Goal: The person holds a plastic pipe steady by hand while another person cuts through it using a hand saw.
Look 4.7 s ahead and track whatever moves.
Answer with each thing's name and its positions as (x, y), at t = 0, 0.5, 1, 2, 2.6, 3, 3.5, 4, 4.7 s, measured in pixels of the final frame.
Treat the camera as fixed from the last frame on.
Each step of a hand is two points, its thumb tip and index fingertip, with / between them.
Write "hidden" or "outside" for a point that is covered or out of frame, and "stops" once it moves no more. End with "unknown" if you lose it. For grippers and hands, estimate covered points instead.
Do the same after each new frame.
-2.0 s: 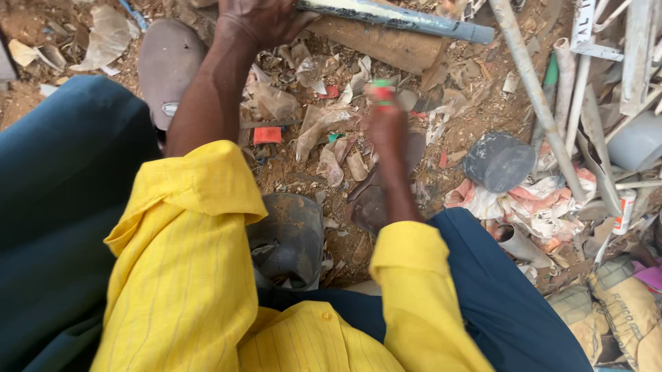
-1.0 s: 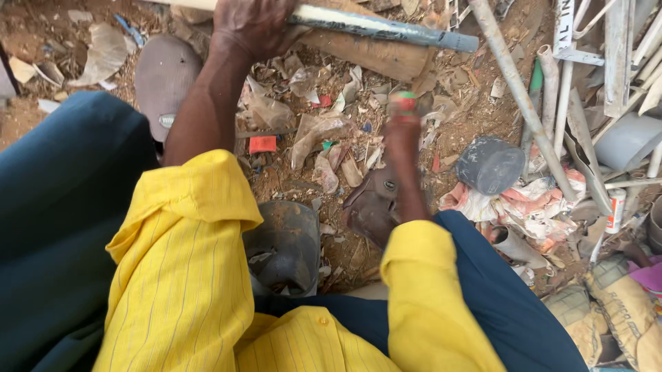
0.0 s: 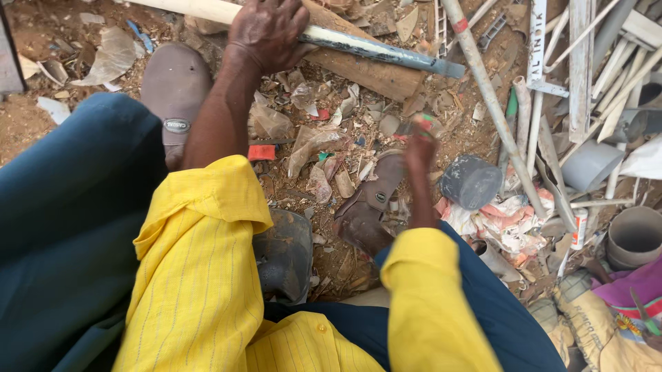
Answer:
long white plastic pipe with blue-grey end: (310, 34) (310, 34) (220, 10) (213, 6) (209, 11) outside outside outside outside
small hand saw blade with red and green handle: (425, 118) (412, 115) (422, 122) (369, 106) (411, 112) (416, 101) (405, 73) (383, 89) (345, 83)
left hand: (315, 44)/(295, 13) (315, 45)/(295, 12) (317, 45)/(296, 14) (319, 45)/(297, 12) (314, 47)/(293, 16) (316, 43)/(298, 9) (287, 20)/outside (261, 16)/outside (289, 43)/(274, 2)
right hand: (410, 119)/(399, 132) (393, 125)/(390, 133) (406, 125)/(398, 138) (366, 120)/(368, 120) (397, 120)/(394, 126) (403, 108)/(394, 130) (390, 76)/(380, 106) (374, 90)/(364, 120) (335, 101)/(341, 108)

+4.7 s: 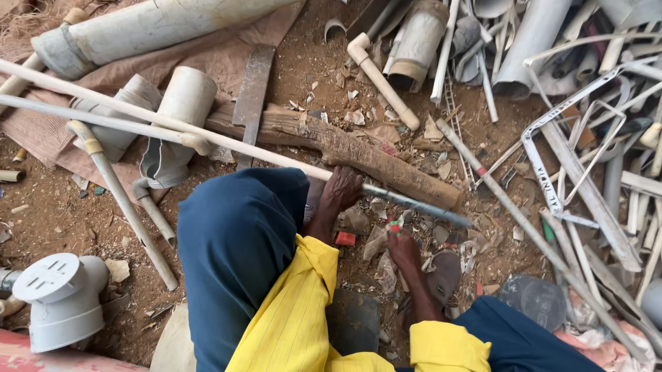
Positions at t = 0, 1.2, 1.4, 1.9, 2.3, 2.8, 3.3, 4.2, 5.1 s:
long white plastic pipe with blue-grey end: (222, 141) (310, 190) (308, 200) (306, 202) (310, 205) (308, 204) (304, 207) (312, 204) (312, 202)
small hand saw blade with red and green handle: (398, 222) (405, 215) (400, 219) (398, 222) (400, 223) (426, 221) (449, 221) (449, 220) (454, 219)
left hand: (363, 197)/(357, 178) (374, 192)/(359, 188) (367, 199)/(353, 192) (363, 202)/(350, 194) (359, 206)/(342, 199) (348, 200)/(343, 202) (349, 198)/(343, 198) (357, 199)/(353, 199) (359, 198)/(355, 198)
right hand: (391, 232)/(396, 241) (401, 224)/(402, 240) (396, 227)/(401, 233) (395, 230)/(404, 240) (400, 232)/(407, 243) (422, 229)/(427, 241) (443, 227)/(445, 242) stops

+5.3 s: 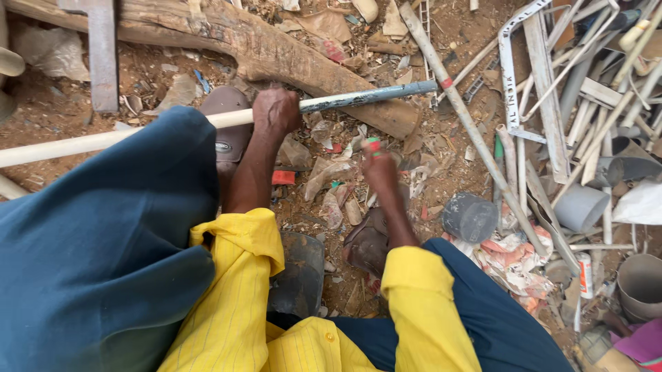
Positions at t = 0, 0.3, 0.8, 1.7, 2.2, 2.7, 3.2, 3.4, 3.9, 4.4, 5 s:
small hand saw blade with red and green handle: (371, 137) (409, 131) (413, 133) (379, 131) (368, 135) (353, 137) (344, 135) (412, 129) (412, 130) (415, 127) (403, 135)
right hand: (373, 147)/(372, 159) (400, 142)/(394, 159) (401, 140)/(399, 158) (377, 146)/(379, 154) (367, 148)/(368, 155) (358, 147)/(362, 156) (347, 148)/(355, 155) (403, 138)/(400, 157) (400, 142)/(396, 151) (403, 138)/(403, 154) (391, 144)/(388, 156)

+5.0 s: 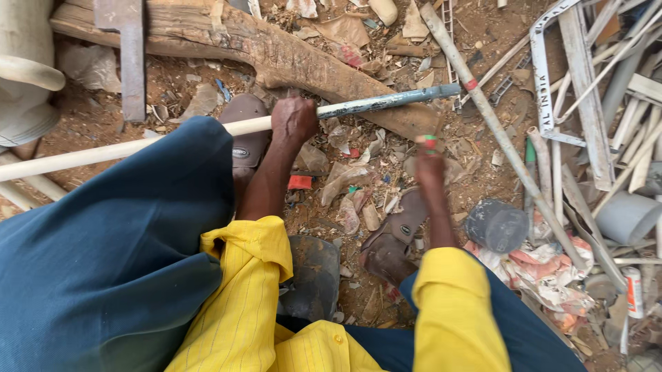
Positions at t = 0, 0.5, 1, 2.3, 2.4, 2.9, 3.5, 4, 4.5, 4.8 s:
long white plastic pipe with blue-grey end: (239, 128) (238, 128) (234, 129) (242, 125) (237, 125) (239, 128) (241, 129) (252, 125) stops
small hand saw blade with red and green handle: (429, 134) (431, 134) (438, 130) (354, 142) (361, 141) (360, 137) (371, 136) (365, 141) (370, 142) (420, 137)
right hand: (416, 144)/(413, 156) (419, 143)/(418, 159) (423, 140)/(422, 157) (361, 155)/(366, 161) (367, 157)/(372, 159) (370, 152)/(374, 160) (375, 150)/(381, 156) (378, 154)/(383, 163) (379, 158)/(384, 157) (414, 149)/(414, 165)

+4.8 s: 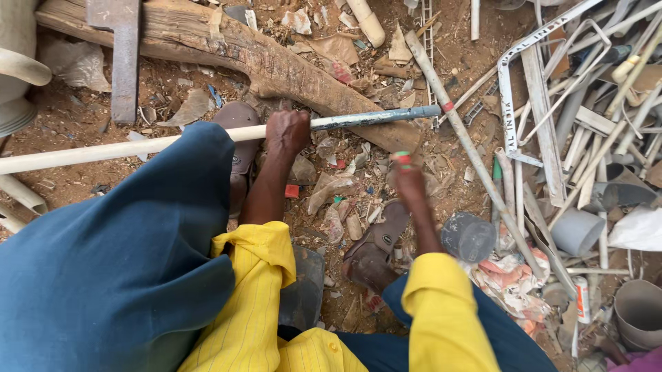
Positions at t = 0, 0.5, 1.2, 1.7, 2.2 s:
small hand saw blade with red and green handle: (401, 152) (415, 154) (358, 158) (366, 164) (378, 162)
right hand: (396, 162)/(395, 178) (404, 161)/(407, 179) (363, 173)/(366, 183) (369, 173)/(371, 185) (379, 169)/(386, 182)

